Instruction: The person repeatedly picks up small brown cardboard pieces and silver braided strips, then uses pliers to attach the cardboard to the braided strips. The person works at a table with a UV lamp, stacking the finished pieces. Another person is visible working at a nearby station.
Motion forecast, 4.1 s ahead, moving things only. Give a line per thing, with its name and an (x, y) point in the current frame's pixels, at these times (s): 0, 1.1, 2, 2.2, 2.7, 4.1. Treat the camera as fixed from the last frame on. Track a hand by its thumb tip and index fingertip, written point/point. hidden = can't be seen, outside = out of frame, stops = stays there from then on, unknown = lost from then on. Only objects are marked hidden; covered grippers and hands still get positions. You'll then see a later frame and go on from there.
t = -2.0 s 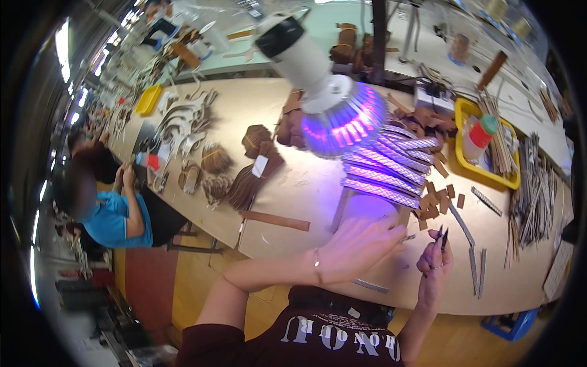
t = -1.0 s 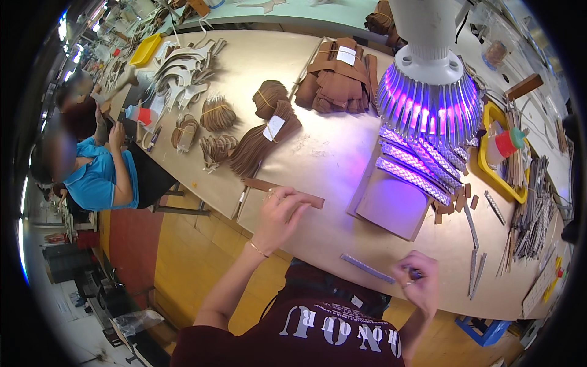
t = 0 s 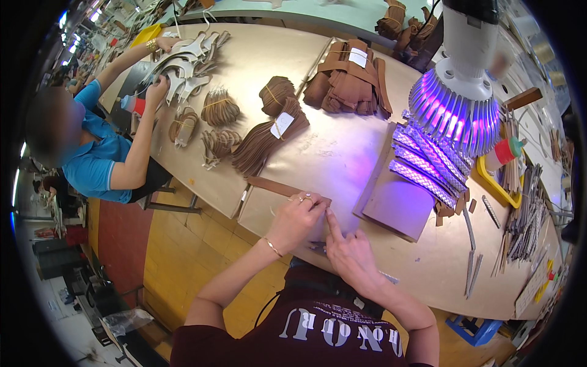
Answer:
black thread snips: (318, 248) (323, 243) (450, 262) (479, 253) (457, 245) (486, 276)
brown backing strip: (289, 191) (146, 181) (415, 250) (429, 253) (416, 214) (404, 206)
frayed silver braided strip: (474, 276) (474, 276) (474, 276) (474, 276) (474, 276) (488, 261)
left hand: (318, 215)/(324, 204) (158, 191)/(162, 183) (393, 258)/(400, 240) (385, 262)/(392, 255) (381, 200)/(378, 181) (375, 230)/(383, 218)
right hand: (335, 247)/(340, 243) (318, 251)/(322, 231) (430, 248)/(421, 248) (463, 240)/(453, 240) (450, 230)/(438, 237) (481, 266)/(485, 269)

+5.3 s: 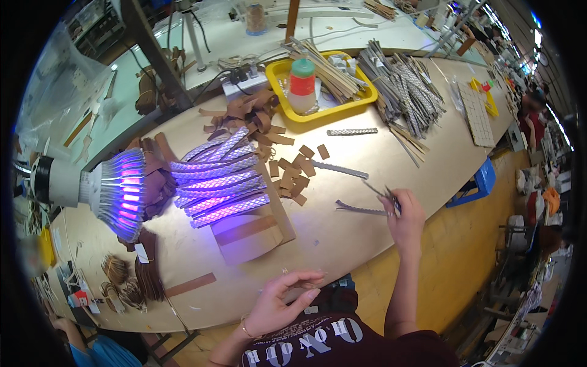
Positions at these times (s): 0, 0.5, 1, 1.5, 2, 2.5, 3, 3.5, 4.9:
black thread snips: (393, 201) (287, 238) (272, 223) (299, 219) (272, 222) (264, 227) (263, 224) (264, 224) (271, 215)
silver braided strip: (379, 192) (218, 221) (206, 225) (264, 229) (243, 234) (238, 238) (237, 237) (238, 237) (243, 234)
left hand: (314, 292)/(317, 273) (195, 247)/(182, 235) (188, 253)/(178, 252) (227, 249)/(214, 235) (239, 241)/(234, 234) (228, 247)/(219, 226) (228, 247)/(219, 226) (222, 247)/(218, 227) (265, 260)/(239, 242)
right hand: (383, 201)/(388, 196) (264, 224)/(262, 207) (245, 230)/(243, 216) (277, 227)/(278, 223) (264, 231)/(262, 225) (265, 235)/(253, 226) (263, 234)/(254, 229) (261, 237)/(255, 228) (263, 233)/(274, 218)

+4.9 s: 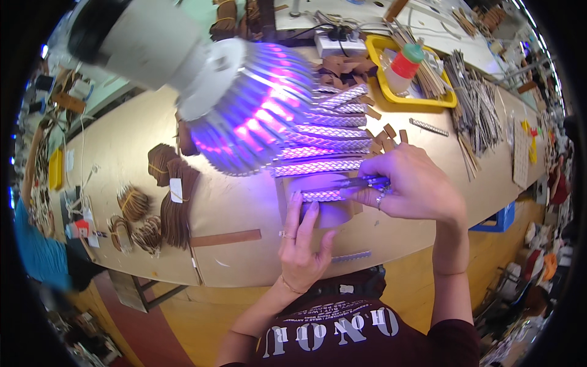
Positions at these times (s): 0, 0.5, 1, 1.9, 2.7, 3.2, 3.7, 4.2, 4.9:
black thread snips: (365, 183) (372, 175) (372, 180) (352, 175) (369, 179) (358, 184) (356, 189) (366, 176) (407, 211)
brown backing strip: (330, 199) (328, 198) (325, 199) hidden (325, 197) (319, 199) (316, 201) (328, 194) (366, 227)
silver braided strip: (327, 195) (324, 194) (321, 196) (319, 195) (321, 194) (315, 196) (313, 198) (324, 190) (356, 232)
left hand: (331, 228)/(313, 202) (321, 222)/(308, 203) (315, 223)/(301, 204) (313, 223)/(312, 202) (316, 224)/(314, 203) (316, 225)/(313, 204) (312, 224)/(310, 205) (313, 220)/(311, 200) (353, 248)/(354, 223)
right hand: (354, 199)/(364, 186) (354, 195)/(376, 188) (350, 193)/(362, 199) (352, 190)/(355, 181) (349, 182)/(354, 194) (337, 187)/(339, 192) (333, 187)/(341, 196) (365, 167)/(347, 179) (377, 228)/(372, 200)

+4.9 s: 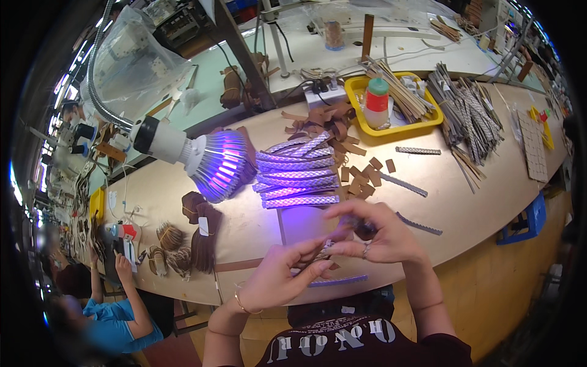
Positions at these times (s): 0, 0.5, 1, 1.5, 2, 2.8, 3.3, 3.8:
black thread snips: (364, 228) (363, 229) (365, 234) (376, 248) (391, 230) (394, 223) (392, 215) (394, 208)
brown backing strip: (328, 244) (317, 233) (327, 230) (373, 236) (388, 218) (387, 206) hidden hidden
silver braided strip: (323, 250) (314, 248) (321, 242) (364, 245) (385, 228) (383, 218) (378, 212) (382, 206)
left hand: (324, 263)/(329, 244) (317, 257)/(325, 242) (320, 248)/(329, 244) (363, 250)/(365, 250) (384, 233)/(383, 236) (383, 219)/(382, 227) (384, 209)/(380, 220) (387, 208)/(384, 220)
right hand: (336, 245)/(330, 222) (325, 249)/(334, 227) (348, 234)/(342, 217) (381, 249)/(371, 250) (395, 228)/(394, 245) (396, 215)/(384, 229) (395, 204)/(388, 224) (397, 197)/(390, 216)

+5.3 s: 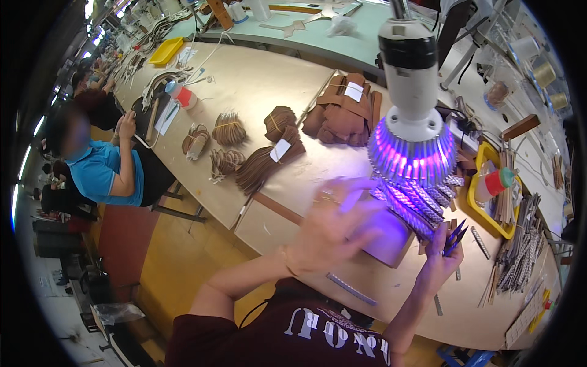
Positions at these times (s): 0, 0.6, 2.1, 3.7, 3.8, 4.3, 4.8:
black thread snips: (454, 239) (344, 286) (301, 257) (366, 278) (399, 282) (434, 298) (448, 280)
brown backing strip: (280, 209) (280, 209) (282, 214) hidden (352, 254) (406, 286) (395, 253)
left hand: (373, 232)/(377, 210) (300, 234)/(302, 230) (303, 226)/(301, 224) (313, 235)/(317, 230) (310, 230)/(311, 227) (352, 260)/(358, 237) (358, 241)/(364, 232)
right hand: (442, 228)/(439, 237) (345, 281)/(348, 276) (316, 256)/(313, 237) (353, 276)/(360, 264) (389, 275)/(390, 269) (416, 286)/(413, 287) (436, 263)/(434, 264)

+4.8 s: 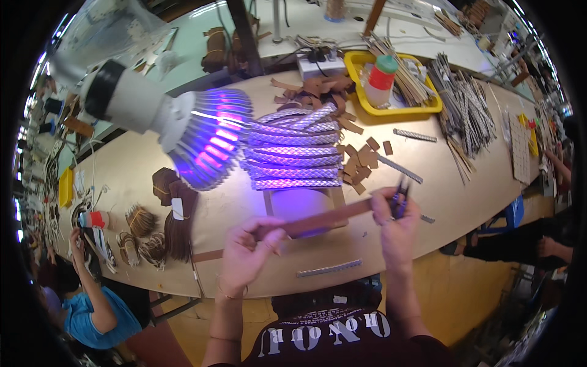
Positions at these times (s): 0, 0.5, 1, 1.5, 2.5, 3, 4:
black thread snips: (400, 199) (371, 202) (417, 180) (433, 217) (408, 243) (379, 239) (377, 242)
brown backing strip: (323, 219) (304, 209) stops
silver braided strip: (400, 169) (400, 169) (396, 168) (396, 202) (374, 246) (336, 238) (339, 240)
left hand: (282, 235)/(283, 222) (260, 215)/(259, 207) (275, 260)/(274, 257) (361, 246)/(363, 221) (368, 254)/(375, 240) (354, 268)/(354, 243) (361, 276)/(359, 247)
right hand: (373, 195)/(374, 197) (357, 197)/(359, 197) (410, 181)/(417, 179) (417, 221)/(416, 219) (387, 248)/(389, 238) (369, 240)/(376, 237) (372, 246)/(379, 242)

